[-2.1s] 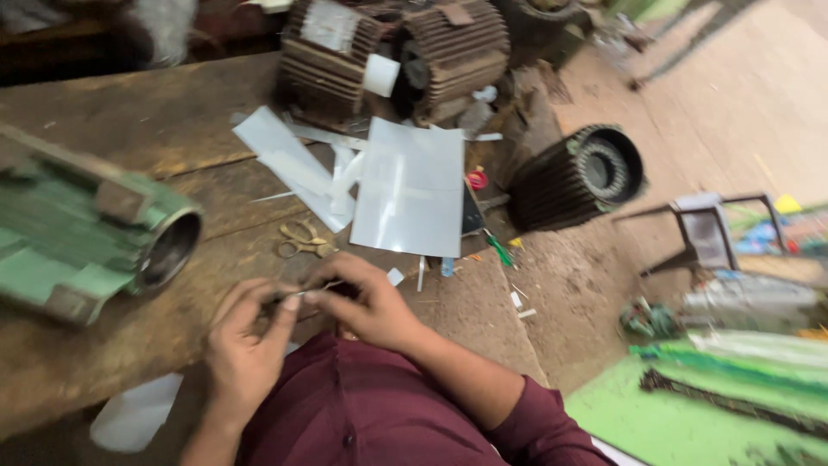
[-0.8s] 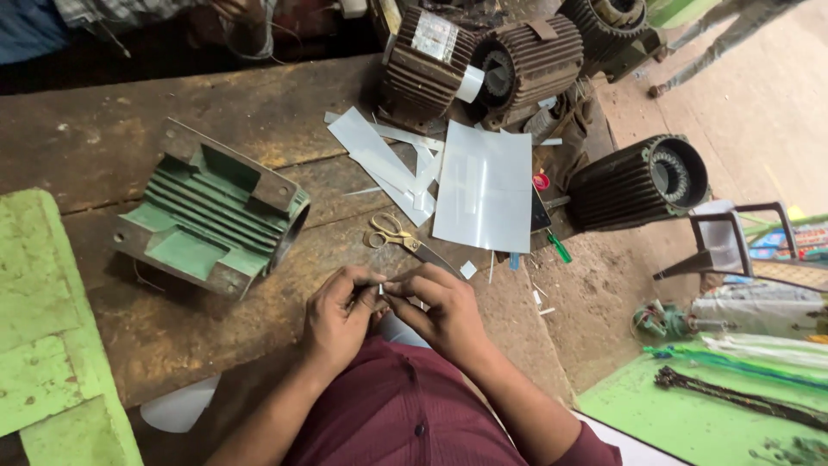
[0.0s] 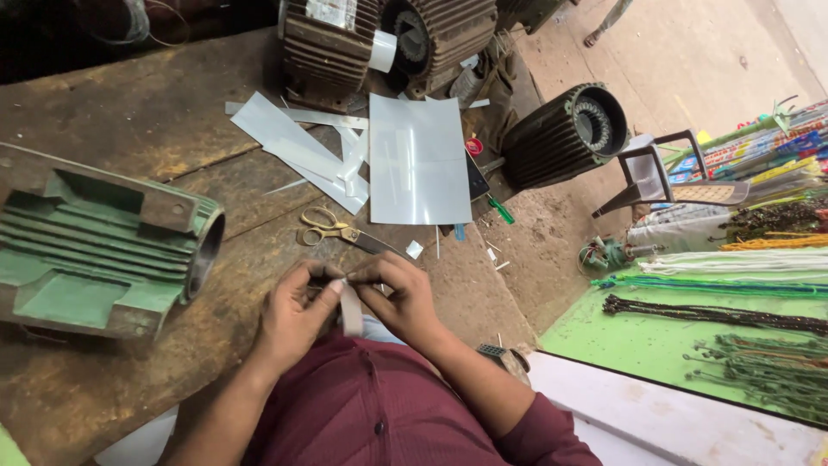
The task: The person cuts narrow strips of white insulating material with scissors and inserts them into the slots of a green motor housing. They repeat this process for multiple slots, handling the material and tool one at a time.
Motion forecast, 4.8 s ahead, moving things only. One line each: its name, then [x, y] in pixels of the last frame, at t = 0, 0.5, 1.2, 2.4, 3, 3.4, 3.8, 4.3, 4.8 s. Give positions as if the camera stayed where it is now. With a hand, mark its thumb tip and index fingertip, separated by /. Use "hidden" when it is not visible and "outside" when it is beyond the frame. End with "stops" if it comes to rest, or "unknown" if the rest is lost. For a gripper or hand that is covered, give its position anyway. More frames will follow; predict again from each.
gold-handled scissors: [349, 234] [349, 234] [343, 254] [345, 263] [343, 246] [320, 263] [326, 240] [344, 235] [344, 235]
narrow white insulation strip: [351, 308] [328, 244] [275, 272] [319, 279] [250, 266] [260, 274] [264, 274] [282, 298] [228, 282]
left hand: [339, 282]/[339, 274] [316, 255]/[313, 248] [321, 299]/[314, 266] [332, 312]/[328, 308] [300, 258]/[300, 256] [301, 299]/[299, 272] [308, 289]/[309, 275] [267, 300]/[257, 288] [204, 337]/[186, 329]
right hand: [356, 285]/[356, 275] [338, 252]/[342, 232] [331, 260]/[332, 243] [314, 258]/[318, 261] [323, 250]/[328, 243] [318, 268]/[315, 257] [319, 246]/[322, 231] [292, 313]/[283, 282] [230, 294]/[222, 275]

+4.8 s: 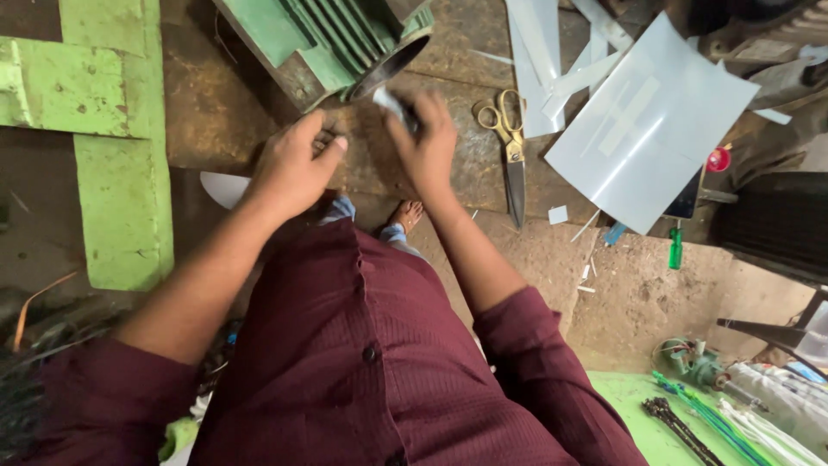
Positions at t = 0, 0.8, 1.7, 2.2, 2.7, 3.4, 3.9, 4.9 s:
narrow white insulation strip: [393, 107] [386, 77] hidden hidden hidden hidden hidden hidden
narrow white insulation strip: hidden hidden hidden hidden hidden [430, 207] [486, 241] [474, 212]
left hand: [341, 142]/[331, 123] [293, 155]/[277, 138] [272, 127]/[262, 112] [271, 130]/[260, 117] [306, 177]/[296, 166] [422, 215]/[421, 185] [470, 232]/[480, 222] [462, 207]/[467, 190]
right hand: [387, 121]/[394, 96] [380, 87]/[392, 75] [378, 81]/[387, 69] [429, 100]/[437, 81] [550, 58]/[556, 48] [459, 203]/[469, 183] [492, 268]/[503, 247] [483, 224]/[497, 218]

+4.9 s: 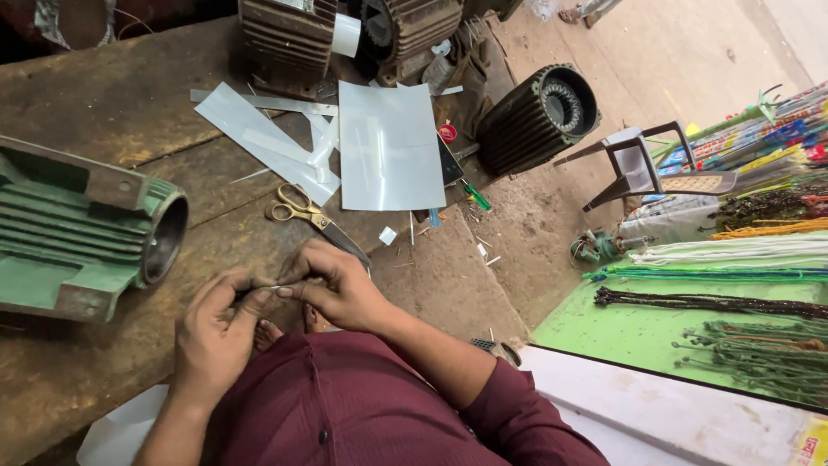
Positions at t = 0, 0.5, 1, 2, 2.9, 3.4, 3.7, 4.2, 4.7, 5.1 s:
gold-handled scissors: [318, 220] [318, 220] [318, 220] [318, 220] [298, 251] [297, 240] [329, 245] [322, 244] [302, 234] [294, 232]
narrow white insulation strip: [276, 289] [242, 293] [267, 279] [266, 297] [224, 248] [228, 248] [226, 255] [260, 267] [225, 251] [227, 251]
left hand: [265, 292]/[263, 278] [230, 297]/[213, 283] [259, 275]/[259, 267] [254, 270]/[253, 264] [268, 279]/[264, 252] [274, 274]/[271, 256] [269, 269]/[280, 253] [246, 257]/[237, 252] [275, 266]/[273, 256] [269, 280]/[265, 248]
right hand: [285, 291]/[291, 281] [285, 276]/[280, 256] [282, 287]/[285, 275] [283, 274]/[287, 268] [273, 249]/[276, 237] [276, 240]/[277, 231] [276, 237]/[287, 248] [270, 254]/[273, 246] [282, 243]/[291, 231] [268, 237]/[277, 226]

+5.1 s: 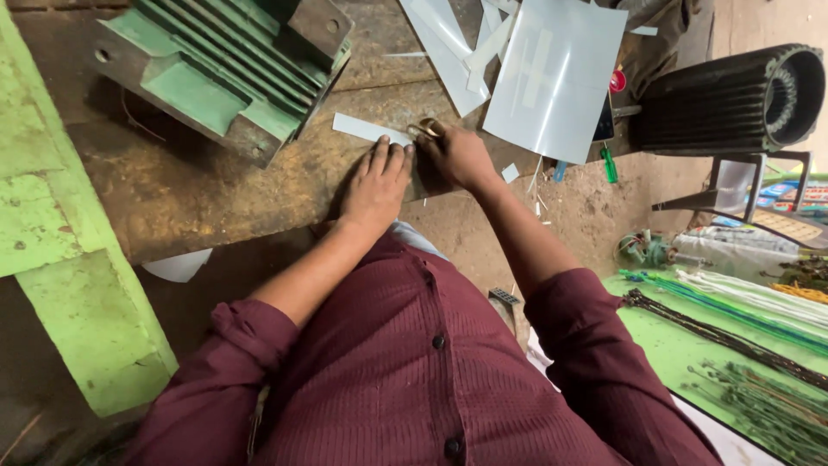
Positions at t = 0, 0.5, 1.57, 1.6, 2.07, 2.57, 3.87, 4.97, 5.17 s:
gold-handled scissors: [430, 135] [433, 130] [460, 132] stops
narrow white insulation strip: [371, 132] [374, 134] [337, 103] [336, 105] [330, 107] [329, 106] hidden hidden hidden
left hand: [401, 178]/[409, 144] [405, 173]/[412, 157] [297, 198]/[280, 190] [294, 202]/[277, 194] [282, 236]/[265, 228] [289, 271]/[275, 261] outside [198, 199]/[199, 189] [286, 203]/[285, 195]
right hand: [416, 133]/[424, 124] [425, 129]/[434, 120] [332, 108]/[334, 91] [330, 106]/[332, 90] [327, 118]/[338, 95] [339, 121]/[344, 112] [317, 129]/[315, 98] [479, 62]/[479, 57] [499, 59]/[500, 53]

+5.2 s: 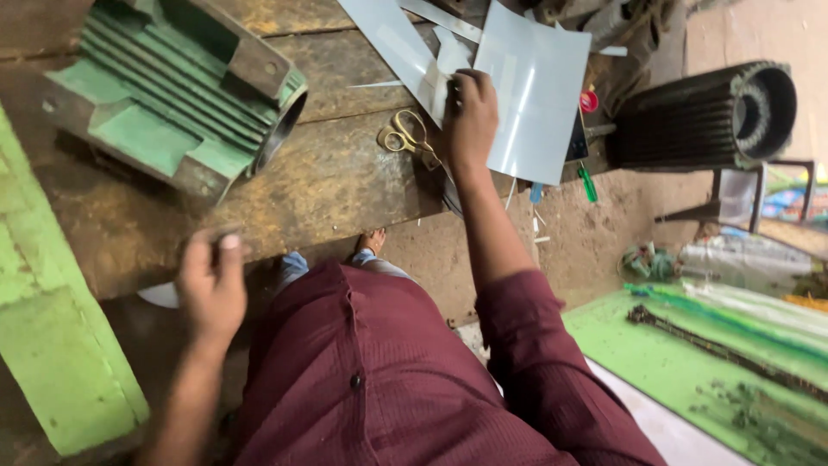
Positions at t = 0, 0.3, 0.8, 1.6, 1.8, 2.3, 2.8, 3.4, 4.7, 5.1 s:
narrow white insulation strip: hidden [452, 101] [426, 245] [402, 280] [402, 263] [370, 270] [366, 228] [354, 227] [358, 211] [305, 162]
narrow white insulation strip: hidden [408, 110] [384, 128] stops
left hand: [235, 239]/[236, 231] [367, 223]/[364, 211] [426, 254]/[423, 234] [414, 246]/[415, 233] [400, 245]/[396, 237] [367, 234]/[363, 227] [358, 246]/[354, 214] [347, 228]/[345, 214] [346, 210]/[348, 198] [356, 192]/[356, 186]
right hand: [451, 89]/[452, 83] [463, 115]/[472, 115] [451, 234]/[450, 222] [423, 245]/[429, 240] [418, 241]/[423, 237] [389, 239]/[392, 233] [375, 230]/[382, 224] [368, 235]/[371, 224] [371, 216]/[377, 209] [421, 165]/[425, 140]

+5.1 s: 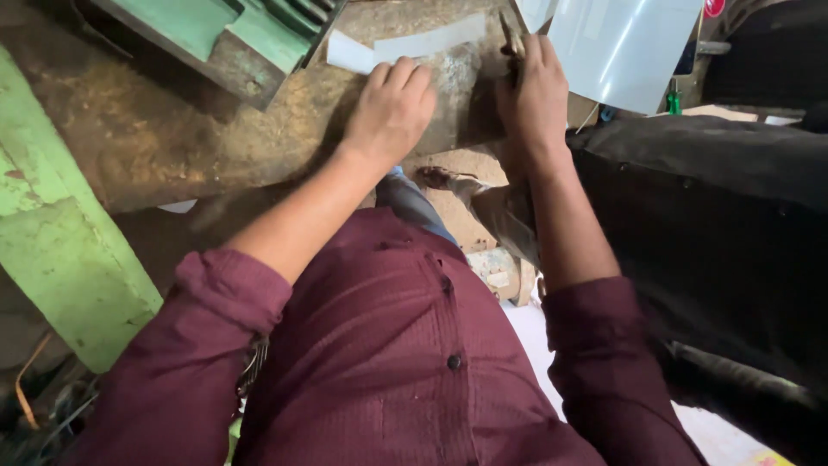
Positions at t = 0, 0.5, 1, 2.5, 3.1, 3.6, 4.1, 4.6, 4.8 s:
gold-handled scissors: [514, 52] [458, 101] [459, 102] [447, 116] [455, 116] [495, 77] [502, 90] stops
narrow white insulation strip: [362, 58] [387, 65] [391, 64] [395, 83] [393, 80] [394, 78] [397, 76] [366, 17] [359, 4]
left hand: [424, 106]/[424, 98] [423, 126]/[432, 93] [423, 123]/[430, 96] [421, 139]/[429, 111] [424, 147]/[432, 115] [422, 107]/[437, 85] [363, 108]/[348, 88] [290, 174]/[284, 168] [273, 174]/[268, 168]
right hand: [506, 77]/[520, 42] [462, 93]/[465, 72] [464, 93]/[464, 78] [454, 114]/[461, 99] [464, 110]/[463, 95] [486, 103]/[515, 55] [399, 96]/[401, 56] [345, 5]/outside [346, 7]/outside

